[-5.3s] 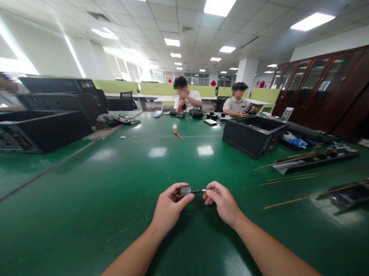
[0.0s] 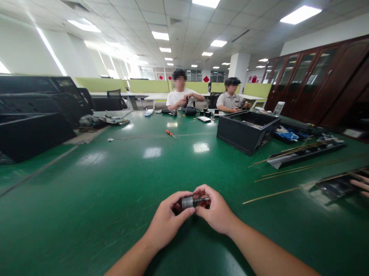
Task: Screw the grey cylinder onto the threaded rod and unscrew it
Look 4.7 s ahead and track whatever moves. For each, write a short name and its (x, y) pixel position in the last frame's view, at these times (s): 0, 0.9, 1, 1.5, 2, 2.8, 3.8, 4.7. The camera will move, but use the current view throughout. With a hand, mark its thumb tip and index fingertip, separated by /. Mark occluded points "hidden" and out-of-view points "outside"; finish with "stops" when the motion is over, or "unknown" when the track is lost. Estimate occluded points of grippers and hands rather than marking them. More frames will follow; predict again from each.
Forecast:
left hand: (194, 208)/(193, 196) (192, 205)/(188, 196) (192, 206)/(188, 197) (192, 205)/(188, 197) stops
right hand: (196, 210)/(194, 197) (194, 204)/(191, 199) (193, 202)/(191, 199) (193, 203)/(191, 199) (194, 203)/(192, 200) (195, 203)/(192, 200) (195, 202)/(193, 198) (195, 200)/(193, 197)

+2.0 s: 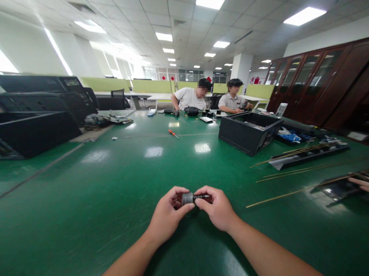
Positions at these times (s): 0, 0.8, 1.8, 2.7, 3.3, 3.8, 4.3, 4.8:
right hand: (196, 201)/(194, 198) (196, 201)/(194, 198) (197, 200)/(195, 196) (197, 198)/(195, 195) (198, 196)/(196, 194) (199, 195)/(197, 193) stops

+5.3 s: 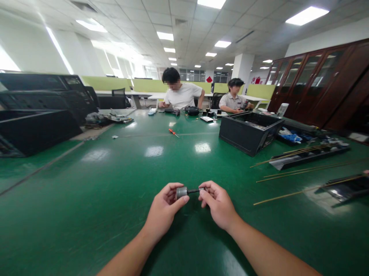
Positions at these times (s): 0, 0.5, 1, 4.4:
right hand: (200, 190)/(198, 189) (201, 190)/(199, 190) (202, 189)/(201, 190) (188, 225)/(179, 225)

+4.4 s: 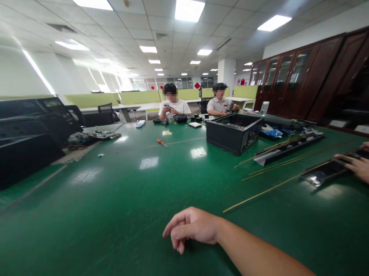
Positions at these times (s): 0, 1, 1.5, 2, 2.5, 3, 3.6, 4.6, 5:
grey metal cylinder: hidden hidden hidden (131, 216) (165, 213) (165, 215) stops
right hand: (170, 238)/(165, 239) (168, 245)/(165, 241) (167, 249)/(164, 243) (166, 241)/(167, 216) (172, 222)/(175, 206) (172, 218)/(175, 212) (173, 219)/(176, 215) (174, 217)/(178, 214) (175, 217)/(179, 213)

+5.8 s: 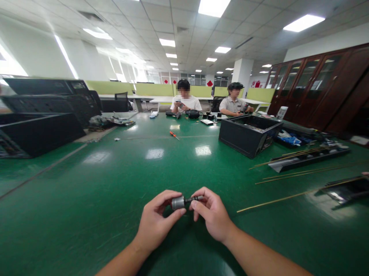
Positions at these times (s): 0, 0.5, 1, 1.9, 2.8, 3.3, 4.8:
right hand: (191, 202)/(193, 202) (192, 201)/(194, 201) (193, 200)/(195, 200) (193, 199)/(194, 199) (195, 195)/(196, 197) (197, 194)/(198, 196) (200, 194)/(200, 195)

